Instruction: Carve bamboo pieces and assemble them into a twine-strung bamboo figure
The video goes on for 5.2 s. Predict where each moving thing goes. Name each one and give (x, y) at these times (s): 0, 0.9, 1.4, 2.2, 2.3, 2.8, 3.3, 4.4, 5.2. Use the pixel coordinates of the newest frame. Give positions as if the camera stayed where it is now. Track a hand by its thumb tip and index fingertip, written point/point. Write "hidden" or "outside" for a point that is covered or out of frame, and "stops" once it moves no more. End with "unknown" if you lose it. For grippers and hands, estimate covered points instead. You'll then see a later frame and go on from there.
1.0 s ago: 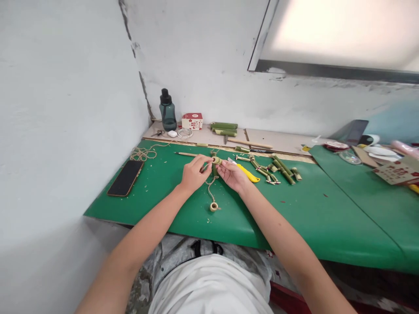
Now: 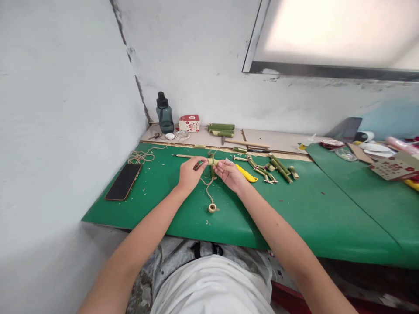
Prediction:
short hollow bamboo piece: (211, 161) (206, 158) (194, 158) (195, 156) (194, 155) (195, 157) (193, 157) stops
yellow utility knife: (244, 172) (244, 172) (244, 172) (236, 167) (236, 166) (224, 158) (209, 165) (213, 165) (229, 166)
left hand: (207, 163)/(207, 162) (203, 157)/(201, 157) (193, 155)/(195, 157) (192, 154)/(194, 156) (192, 154)/(194, 156) (192, 155)/(195, 156) (191, 155)/(191, 158) (189, 152)/(189, 156) (192, 150)/(195, 159)
right hand: (218, 163)/(219, 163) (216, 163)/(212, 161) (209, 172)/(203, 171) (233, 171)/(236, 165) (234, 172)/(236, 165) (226, 160)/(221, 159) (212, 168)/(206, 164) (216, 166)/(213, 169) (228, 169)/(228, 164)

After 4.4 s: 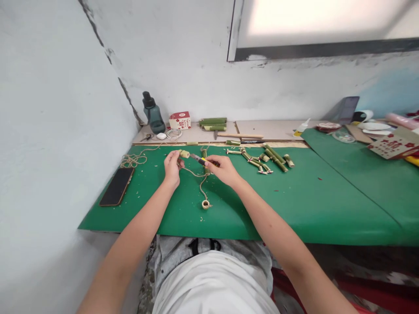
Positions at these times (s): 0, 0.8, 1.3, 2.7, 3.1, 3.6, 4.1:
yellow utility knife: (203, 161) (222, 160) (219, 159) (235, 169) stops
thin pointed wooden stick: (167, 155) (167, 155) (167, 155) (196, 158) (196, 161) stops
right hand: (207, 162)/(204, 165) (222, 163)/(221, 158) (217, 161)/(215, 155) (203, 163)/(199, 162) stops

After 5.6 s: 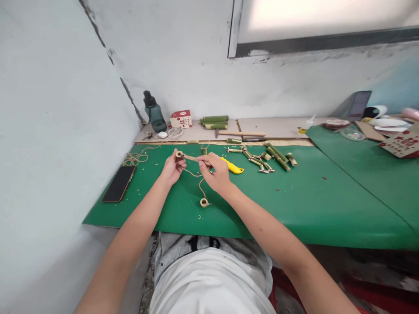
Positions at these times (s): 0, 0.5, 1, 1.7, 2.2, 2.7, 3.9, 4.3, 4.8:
short hollow bamboo piece: (179, 154) (182, 156) (185, 156) (187, 156) (187, 157) (184, 154) (177, 157) (181, 160) (185, 162)
thin pointed wooden stick: (195, 159) (195, 160) (198, 160) (200, 160) (201, 158) (201, 156) (201, 160) (198, 166) (195, 168)
left hand: (178, 146)/(180, 155) (180, 147)/(182, 155) (183, 149)/(182, 156) (184, 149)/(182, 157) (183, 149)/(181, 157) (180, 147)/(181, 155) (176, 147)/(176, 157) (181, 148)/(178, 158) (191, 152)/(182, 161)
right hand: (200, 162)/(196, 161) (199, 164)/(193, 162) (200, 163)/(194, 162) (199, 160)/(196, 159) (201, 157)/(199, 157) (205, 153)/(203, 154) (199, 161)/(200, 161) (197, 168)/(196, 165) (195, 172)/(189, 168)

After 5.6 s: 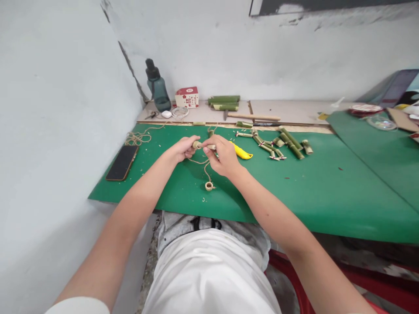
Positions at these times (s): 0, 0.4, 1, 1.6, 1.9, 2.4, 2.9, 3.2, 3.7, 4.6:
right hand: (205, 149)/(202, 148) (204, 150)/(202, 152) (210, 146)/(208, 146) (213, 148)/(211, 146) (212, 148)/(209, 146) (211, 151)/(209, 151) (206, 153)/(201, 153) (205, 151)/(201, 152) (210, 142)/(210, 145) (207, 151)/(203, 152)

